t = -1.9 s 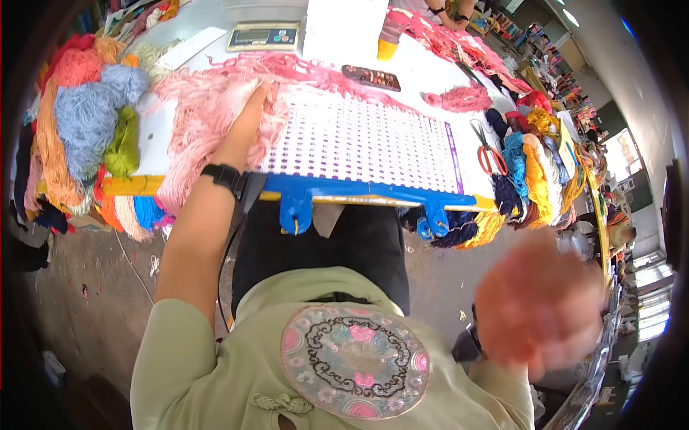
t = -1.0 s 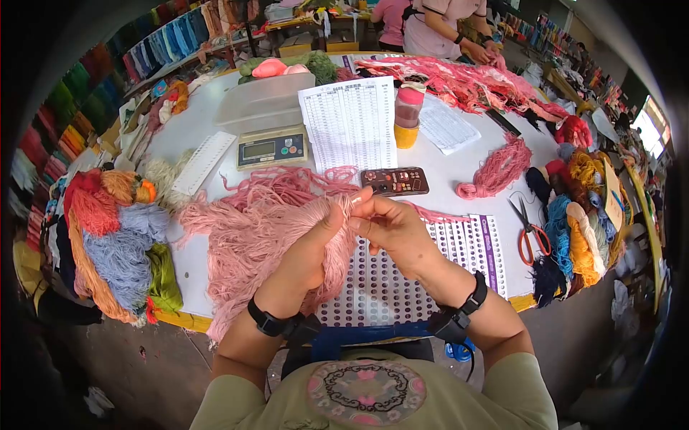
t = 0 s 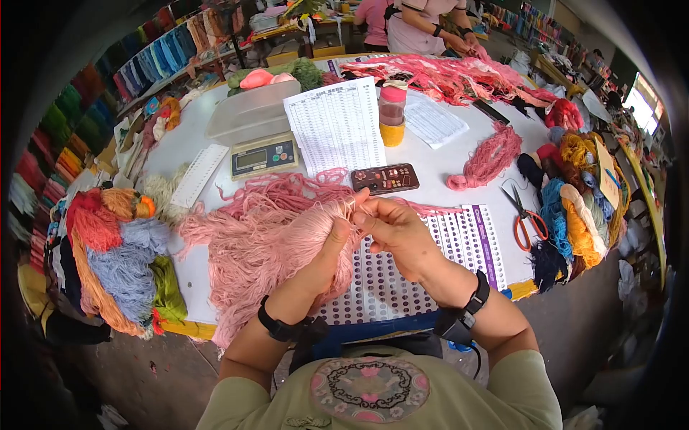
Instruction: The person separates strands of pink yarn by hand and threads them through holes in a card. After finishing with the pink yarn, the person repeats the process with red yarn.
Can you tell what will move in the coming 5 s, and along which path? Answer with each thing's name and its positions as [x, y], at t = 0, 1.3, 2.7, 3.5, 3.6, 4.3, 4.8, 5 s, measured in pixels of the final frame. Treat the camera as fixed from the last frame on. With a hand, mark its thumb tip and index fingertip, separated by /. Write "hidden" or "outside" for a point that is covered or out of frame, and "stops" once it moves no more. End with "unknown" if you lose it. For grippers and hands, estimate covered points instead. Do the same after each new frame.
large light pink yarn bundle: [274, 245] [274, 245] [288, 236] [294, 234] [296, 234] [296, 230] [305, 235] [282, 243]
thin bunch of pink yarn strands: hidden [360, 214] [475, 231] [476, 231] [477, 232] [469, 232] [407, 235] [331, 217]
left hand: [342, 216]/[367, 197] [345, 217]/[366, 212] [371, 226]/[369, 226] [373, 225]/[373, 234] [375, 223]/[377, 232] [372, 219]/[376, 225] [374, 236]/[369, 233] [269, 204]/[284, 203]
right hand: [361, 213]/[355, 219] [368, 215]/[362, 220] [385, 224]/[384, 224] [385, 222]/[385, 220] [386, 220]/[386, 215] [386, 221]/[381, 215] [382, 215]/[380, 215] [382, 214]/[384, 221]

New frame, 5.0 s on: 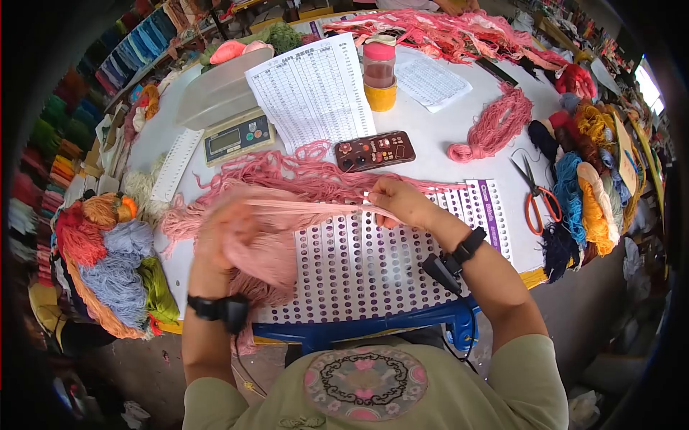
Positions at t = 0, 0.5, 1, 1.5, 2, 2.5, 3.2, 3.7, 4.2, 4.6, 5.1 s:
large light pink yarn bundle: [253, 242] [228, 246] [247, 258] [238, 263] [243, 257] [242, 262] [245, 257] [244, 255] [237, 252] [181, 254] [271, 225]
thin bunch of pink yarn strands: [307, 206] [294, 226] hidden hidden hidden hidden hidden hidden hidden hidden hidden
thin bunch of pink yarn strands: hidden hidden hidden hidden hidden hidden [346, 212] [343, 210] [439, 204] [538, 229] [501, 225]
left hand: [234, 199]/[251, 195] [215, 206]/[245, 194] [302, 221]/[340, 201] [292, 224]/[337, 209] [318, 225]/[339, 210] [308, 223]/[344, 212] [315, 221]/[342, 209] [311, 222]/[334, 213] [128, 215]/[129, 211] [139, 195]/[146, 183] [375, 209]/[373, 223]
right hand: [371, 195]/[373, 203] [357, 203]/[358, 194] [336, 231]/[330, 228] [341, 224]/[336, 225] [341, 227]/[334, 230] [334, 235]/[324, 223] [338, 226]/[330, 216] [352, 220]/[341, 221] [548, 158]/[542, 163] [548, 169]/[540, 155] [385, 205]/[386, 205]

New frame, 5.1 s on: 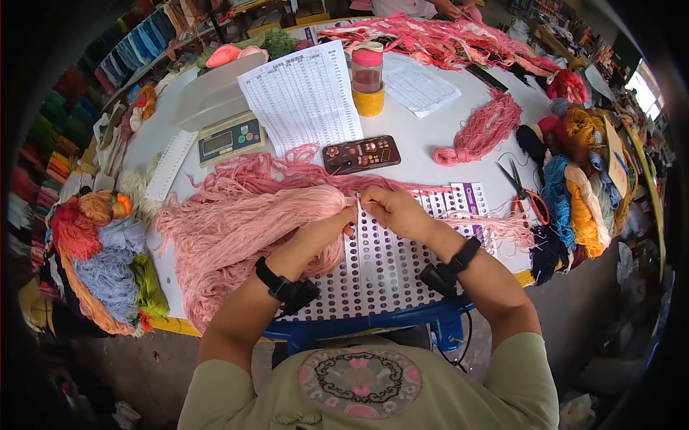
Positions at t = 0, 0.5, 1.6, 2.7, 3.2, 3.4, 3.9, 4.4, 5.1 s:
large light pink yarn bundle: [258, 224] [262, 222] [246, 239] [222, 267] [226, 257] [222, 263] [228, 266] stops
thin bunch of pink yarn strands: [484, 226] [481, 227] [318, 206] hidden hidden hidden hidden hidden hidden
thin bunch of pink yarn strands: hidden hidden hidden hidden hidden [324, 210] [321, 223] [335, 218] [325, 227]
left hand: [359, 210]/[357, 223] [342, 203]/[345, 216] [222, 199]/[227, 208] [288, 226]/[325, 209] [302, 222]/[327, 208] [277, 220]/[318, 205] [288, 227]/[333, 205] [273, 226]/[325, 212] [298, 232]/[336, 205]
right hand: [368, 206]/[370, 206] [371, 206]/[368, 198] [365, 199]/[367, 201] [322, 238]/[316, 233] [332, 225]/[325, 223] [340, 215]/[336, 211] [320, 235]/[316, 231] [339, 223]/[330, 221] [324, 233]/[318, 226]

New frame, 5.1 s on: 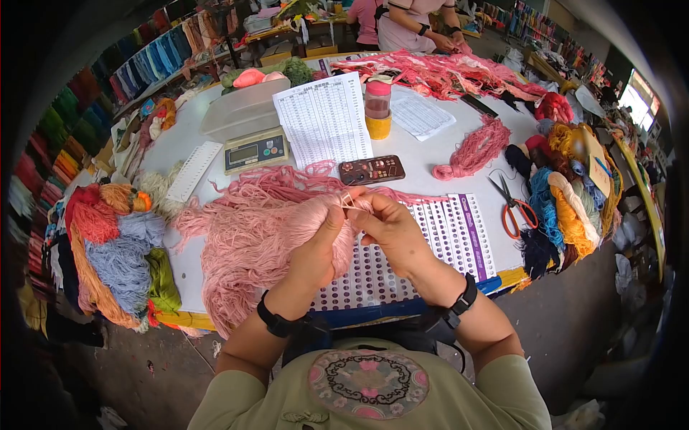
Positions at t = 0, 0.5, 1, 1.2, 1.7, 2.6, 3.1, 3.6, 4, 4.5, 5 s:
large light pink yarn bundle: [274, 236] [265, 243] [217, 213] [273, 221] [291, 214] [300, 211] [306, 210] [267, 222] [274, 213] [279, 219] [272, 226]
thin bunch of pink yarn strands: [355, 205] [410, 211] [493, 228] [479, 222] [475, 222] [468, 221] [397, 218] [319, 196] [334, 204] hidden hidden
left hand: [337, 204]/[362, 191] [183, 189]/[191, 186] [201, 161]/[214, 150] [354, 192]/[360, 194] [378, 211]/[378, 221] [381, 207]/[389, 213] [379, 210]/[378, 219] [236, 177]/[242, 184] [280, 182]/[296, 181] [335, 197]/[359, 189] [323, 203]/[353, 192]
right hand: [354, 210]/[349, 206] [495, 173]/[491, 175] [500, 172]/[495, 164] [401, 204]/[398, 205] [391, 208]/[390, 205] [391, 210]/[388, 201] [388, 203]/[386, 206] [387, 202]/[388, 208] [378, 207]/[381, 200] [358, 215]/[354, 212] [363, 204]/[358, 204]

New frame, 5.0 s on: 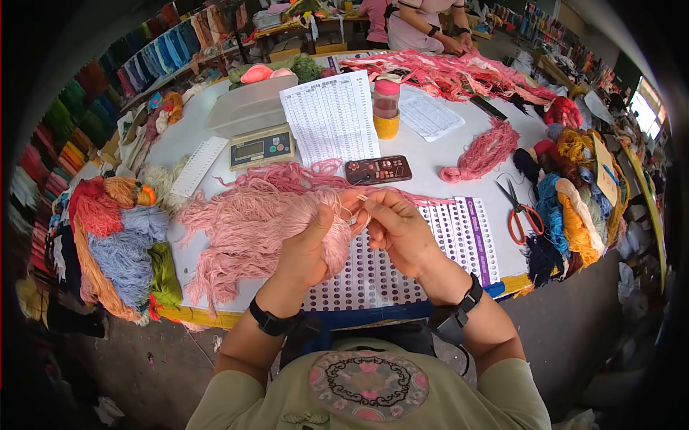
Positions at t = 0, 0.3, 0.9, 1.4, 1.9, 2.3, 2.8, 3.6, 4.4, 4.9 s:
large light pink yarn bundle: [274, 226] [274, 226] [273, 227] [274, 226] [275, 216] [266, 238] [288, 199] [315, 211] [321, 212] [316, 207]
thin bunch of pink yarn strands: [361, 200] [354, 210] [362, 203] [362, 205] [342, 214] [427, 218] [507, 226] [492, 223] [487, 222] [407, 213]
left hand: [327, 204]/[358, 194] [335, 207]/[366, 196] [319, 204]/[359, 191] [340, 206]/[363, 195] [324, 186]/[341, 188] [183, 191]/[187, 194] [345, 180]/[355, 177] [396, 209]/[395, 221] [410, 213]/[409, 219] [372, 211]/[371, 222]
right hand: [368, 206]/[362, 206] [351, 218]/[348, 215] [357, 211]/[353, 209] [358, 211]/[352, 206] [363, 217]/[358, 221] [520, 185]/[519, 187] [449, 198]/[444, 195] [404, 207]/[402, 201] [405, 214]/[399, 200] [403, 205]/[401, 206]

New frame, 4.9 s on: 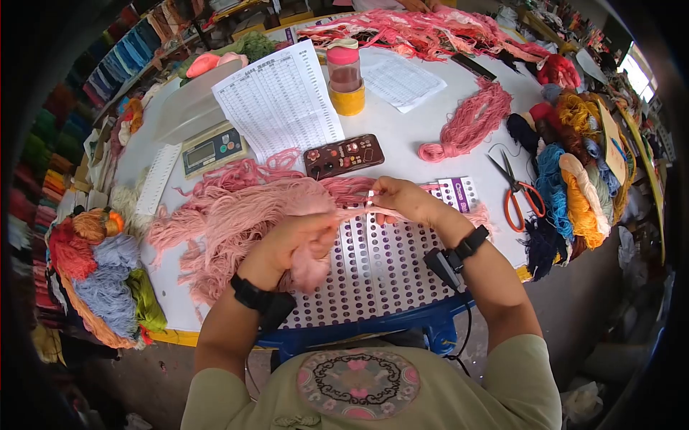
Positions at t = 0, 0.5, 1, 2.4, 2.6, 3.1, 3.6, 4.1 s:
large light pink yarn bundle: [264, 224] [217, 243] [237, 261] [235, 262] [237, 260] [233, 264] [232, 264] [237, 261]
thin bunch of pink yarn strands: [377, 212] [273, 200] hidden hidden hidden hidden hidden hidden
left hand: [331, 218]/[332, 231] [162, 195]/[170, 194] [282, 225]/[325, 198] [302, 229]/[322, 214] [306, 230]/[322, 217] [294, 229]/[328, 211] [297, 235]/[322, 221] [297, 231]/[317, 220]
right hand: [373, 200]/[372, 200] [372, 199]/[373, 199] [318, 243]/[313, 237] [335, 225]/[328, 227] [329, 230]/[324, 228] [323, 242]/[321, 242] [340, 225]/[332, 227] [331, 231]/[326, 229]

